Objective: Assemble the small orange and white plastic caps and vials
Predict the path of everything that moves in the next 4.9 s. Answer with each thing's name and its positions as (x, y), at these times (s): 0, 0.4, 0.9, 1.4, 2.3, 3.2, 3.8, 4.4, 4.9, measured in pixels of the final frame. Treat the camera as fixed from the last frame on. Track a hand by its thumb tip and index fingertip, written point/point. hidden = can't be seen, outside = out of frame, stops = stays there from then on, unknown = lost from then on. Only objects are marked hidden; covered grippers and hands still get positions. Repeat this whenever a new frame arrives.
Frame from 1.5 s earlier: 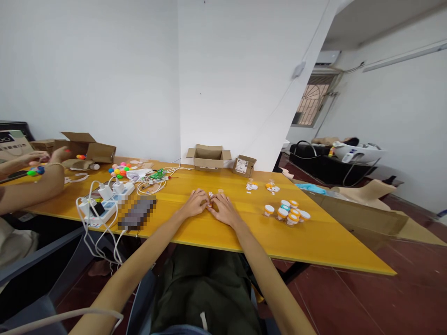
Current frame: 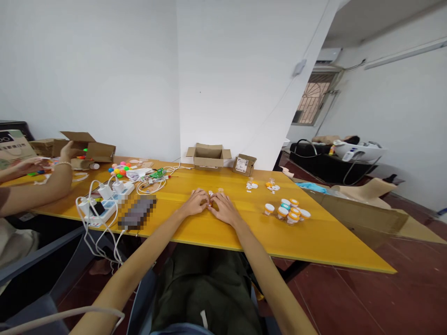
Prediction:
left hand: (209, 204)/(210, 207) (209, 204)/(210, 206) (199, 195)/(204, 194) (199, 197)/(203, 198) (206, 196)/(208, 199) (203, 193)/(206, 193) (207, 201)/(209, 198) (209, 200)/(215, 200) (206, 196)/(208, 200)
right hand: (208, 207)/(208, 206) (207, 207)/(208, 205) (212, 202)/(209, 201) (218, 202)/(212, 200) (212, 199)/(207, 196) (215, 195)/(212, 198) (214, 199)/(209, 200) (221, 201)/(212, 198) (216, 201)/(214, 202)

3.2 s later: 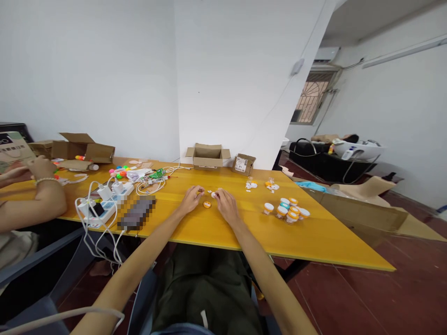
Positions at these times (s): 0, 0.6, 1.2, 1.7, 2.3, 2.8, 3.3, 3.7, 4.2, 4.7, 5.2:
left hand: (202, 193)/(205, 193) (206, 201)/(209, 198) (209, 200)/(214, 200) (206, 196)/(208, 200) (208, 200)/(209, 200) (209, 209)/(213, 202) (210, 208)/(209, 203) (211, 209)/(209, 201) (212, 210)/(209, 201) stops
right hand: (214, 195)/(212, 198) (213, 199)/(209, 200) (221, 201)/(212, 198) (216, 201)/(214, 202) (214, 190)/(215, 195) (216, 191)/(217, 194) (213, 194)/(214, 198) (211, 195)/(214, 201) (209, 196)/(214, 202) (207, 198)/(212, 203) (206, 199)/(211, 202)

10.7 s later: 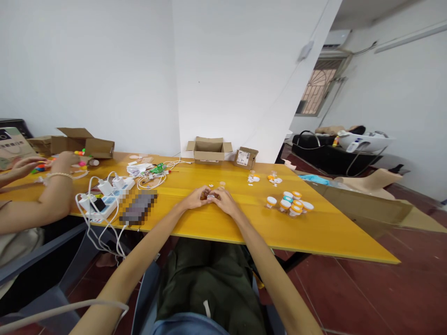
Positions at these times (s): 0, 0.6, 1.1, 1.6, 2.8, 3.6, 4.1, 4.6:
orange and white plastic cap: hidden hidden hidden (204, 193) (199, 191) (196, 187) (197, 186) (200, 187)
left hand: (214, 202)/(211, 196) (214, 201)/(212, 195) (212, 201)/(211, 195) (204, 197)/(209, 191) (198, 192)/(205, 191) (198, 184)/(195, 192) (200, 184)/(197, 190) (205, 186)/(200, 188)
right hand: (207, 199)/(205, 198) (207, 198)/(205, 197) (207, 198)/(205, 197) (211, 196)/(209, 196) (207, 199)/(201, 193) (205, 193)/(198, 192) (204, 190)/(200, 193) (205, 187)/(204, 189)

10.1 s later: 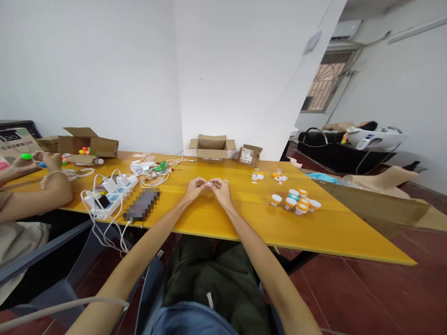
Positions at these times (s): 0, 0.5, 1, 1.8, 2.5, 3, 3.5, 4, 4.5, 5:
right hand: (205, 183)/(207, 183) (206, 185)/(208, 183) (206, 185)/(207, 183) (214, 186)/(212, 186) (211, 191)/(207, 190) (211, 193)/(203, 190) (212, 188)/(204, 186) (210, 185)/(204, 186) stops

